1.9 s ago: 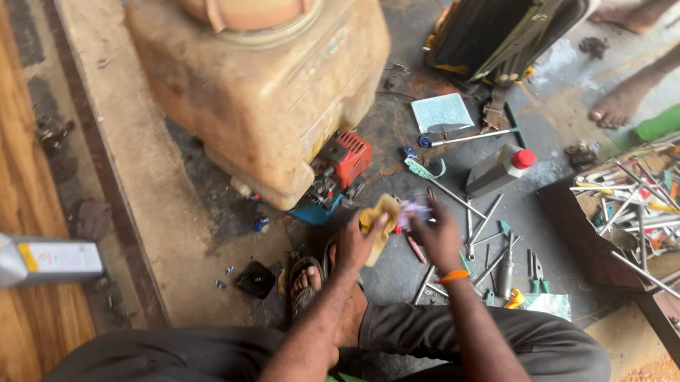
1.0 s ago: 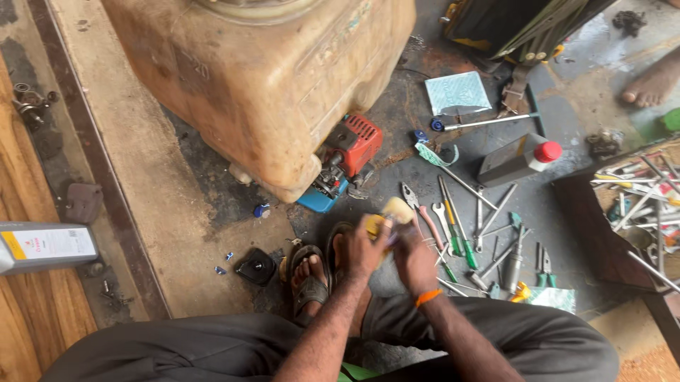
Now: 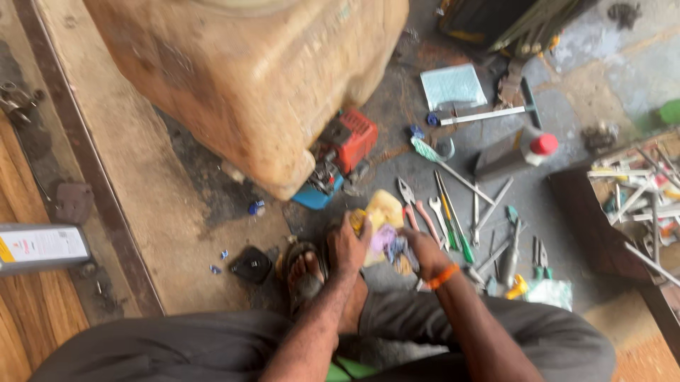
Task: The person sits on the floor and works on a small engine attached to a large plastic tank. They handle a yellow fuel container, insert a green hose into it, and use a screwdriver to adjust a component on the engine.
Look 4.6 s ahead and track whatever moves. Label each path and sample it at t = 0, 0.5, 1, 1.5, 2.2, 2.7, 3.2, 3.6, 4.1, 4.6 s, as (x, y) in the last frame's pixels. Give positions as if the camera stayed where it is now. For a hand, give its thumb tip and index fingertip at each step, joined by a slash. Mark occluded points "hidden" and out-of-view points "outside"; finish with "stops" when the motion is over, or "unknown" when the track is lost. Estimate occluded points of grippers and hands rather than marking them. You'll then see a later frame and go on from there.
small yellow plastic fuel tank: (380, 220) (395, 230) (381, 235) (387, 237) (389, 241) (381, 243) (380, 243) (378, 236) (386, 229) (377, 232)
purple and blue cleaning rag: (390, 245) (395, 253) (397, 226) (407, 235) (405, 217) (400, 220) (394, 220) (418, 208) (375, 280) (391, 276)
left hand: (372, 218)/(357, 217) (388, 231)/(369, 221) (375, 218)/(360, 216) (394, 226)/(374, 220) (400, 231)/(382, 218) (386, 224)/(370, 213) (387, 222)/(371, 215) (376, 220)/(368, 213) (387, 213)/(376, 196) (375, 208)/(373, 203)
right hand: (393, 248)/(387, 230) (388, 245)/(390, 242) (394, 238)/(401, 211) (407, 216)/(413, 213) (400, 221)/(409, 201) (398, 224)/(405, 208) (403, 216)/(409, 208) (424, 195)/(433, 199) (392, 279)/(392, 265) (395, 286)/(400, 266)

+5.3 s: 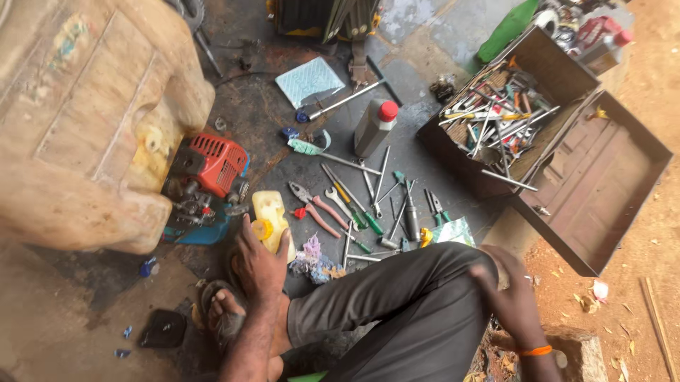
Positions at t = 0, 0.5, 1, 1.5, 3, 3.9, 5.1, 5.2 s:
green-printed clear plastic packet: (452, 233) (452, 233) (439, 192) (285, 257) (314, 288) (275, 290) (283, 290) (278, 287)
green and black fuel hose: hidden hidden (449, 202) (299, 256) hidden (276, 296) (283, 277) (278, 274)
left hand: (288, 232)/(244, 216) (328, 247)/(305, 228) (365, 225)/(359, 210) (224, 282)/(259, 254) (279, 291)/(295, 257) (254, 263)/(254, 261) (279, 279)/(268, 256) (271, 276)/(260, 260)
right hand: (474, 269)/(485, 246) (445, 253)/(466, 258) (459, 214)/(461, 198) (323, 238)/(321, 230) (293, 231)/(298, 224) (285, 267)/(278, 277) (303, 258)/(294, 249) (303, 263)/(295, 253)

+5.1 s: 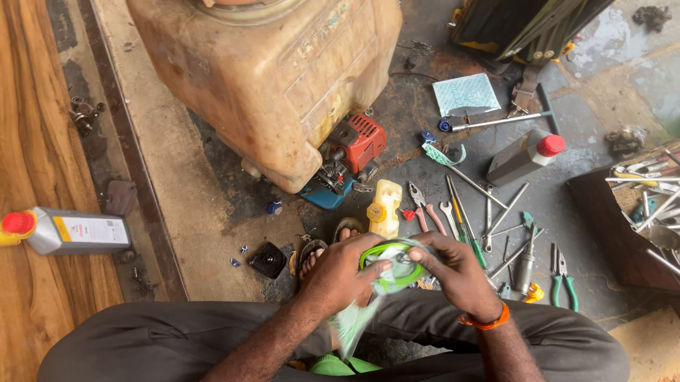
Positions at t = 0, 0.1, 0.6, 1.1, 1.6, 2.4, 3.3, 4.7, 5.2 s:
green-printed clear plastic packet: (382, 276) (379, 271) (388, 264) (410, 291) (420, 275) outside (577, 101) stops
green and black fuel hose: (390, 264) (386, 260) (387, 251) (409, 278) (405, 256) (327, 234) (458, 220) (388, 335) (407, 356)
left hand: (388, 265)/(384, 240) (381, 259)/(376, 241) (360, 229)/(366, 228) (387, 266)/(390, 244) (376, 241)/(379, 237) (304, 214)/(336, 222) (299, 264)/(306, 277) (377, 346)/(372, 373) (386, 368)/outside
right hand: (414, 256)/(406, 245) (411, 261)/(405, 249) (428, 243)/(427, 254) (417, 255)/(420, 263) (460, 237)/(462, 250) outside (562, 240)/(553, 218) (447, 360)/(418, 335) (477, 374)/(448, 354)

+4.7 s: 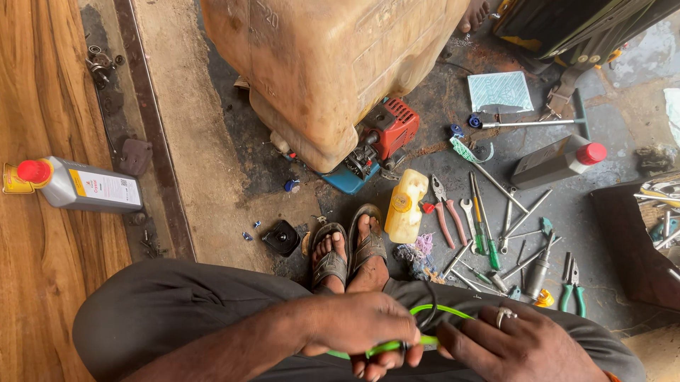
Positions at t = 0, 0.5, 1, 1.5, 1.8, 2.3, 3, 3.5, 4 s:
green and black fuel hose: (423, 329) (434, 350) (436, 352) (436, 352) (424, 338) (416, 337) (425, 329) (418, 309) (427, 314)
left hand: (414, 339)/(406, 365) (420, 361)/outside (418, 367)/outside (415, 364)/outside (418, 339)/(417, 381) (415, 350)/(403, 380) (420, 337)/(422, 372) (405, 290)/(408, 315) (392, 274)/(399, 281)
right hand: (480, 360)/(453, 332) (500, 375)/(473, 353) (501, 380)/(477, 357) (506, 381)/(486, 359) (444, 340)/(426, 310) (444, 365)/(446, 353) (464, 365)/(456, 340) (415, 322)/(406, 283) (449, 301)/(433, 293)

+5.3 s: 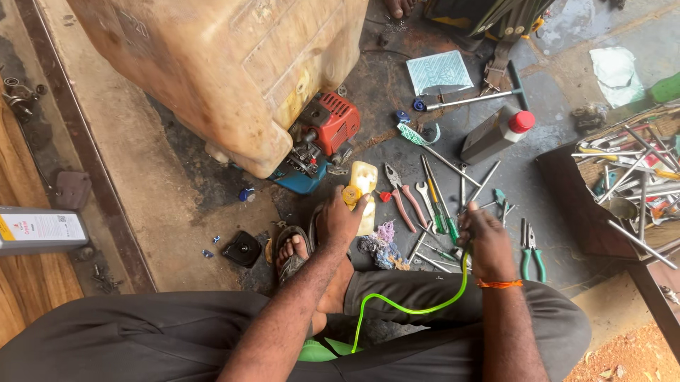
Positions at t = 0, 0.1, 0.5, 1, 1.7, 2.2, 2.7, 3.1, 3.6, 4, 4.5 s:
green and black fuel hose: (441, 300) (444, 298) (411, 235) (407, 251) (407, 255) (404, 253) (406, 252) (407, 252) (406, 253) (415, 252) (416, 247)
left hand: (370, 197)/(342, 186) (366, 197)/(345, 187) (371, 199)/(349, 182) (361, 188)/(335, 176) (393, 179)/(406, 194) (385, 174)/(398, 189) (386, 165)/(397, 180) (387, 160)/(398, 174) (384, 158)/(395, 170) (402, 170)/(406, 191) (364, 198)/(335, 180)
right hand: (474, 205)/(464, 217) (487, 197)/(478, 206) (487, 185)/(469, 185) (438, 204)/(421, 202) (413, 216)/(398, 222) (409, 216)/(395, 220) (409, 217)/(395, 220) (408, 217)/(393, 222) (408, 220)/(391, 224) (419, 214)/(406, 222) (438, 207)/(423, 210)

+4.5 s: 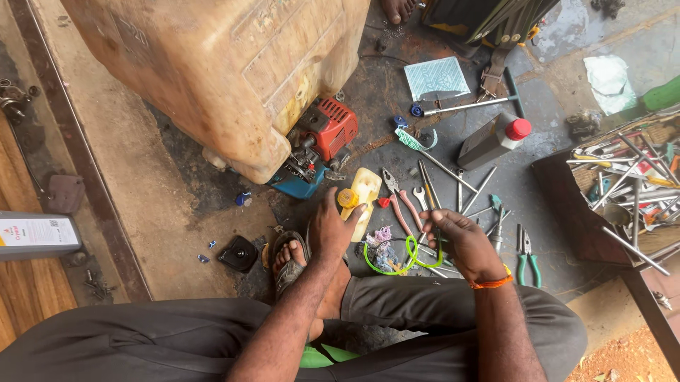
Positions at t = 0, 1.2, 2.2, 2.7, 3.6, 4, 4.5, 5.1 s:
small yellow plastic fuel tank: (360, 202) (343, 203) (360, 195) (361, 195) (370, 196) (365, 196) (369, 194) (373, 189)
green and black fuel hose: (414, 255) (389, 252) (380, 248) (378, 248) (380, 250) (377, 248) (381, 248) (386, 246)
left hand: (363, 206)/(334, 187) (343, 197)/(337, 184) (365, 205)/(355, 174) (364, 209)/(354, 176) (368, 209)/(359, 182) (368, 209)/(360, 181) (370, 219)/(350, 178) (370, 216)/(349, 180)
right hand: (437, 215)/(422, 218) (386, 214)/(383, 213) (380, 228)/(379, 212) (379, 222)/(375, 223) (378, 215)/(374, 212) (372, 218)/(374, 176) (374, 219)/(380, 182) (373, 213)/(379, 180)

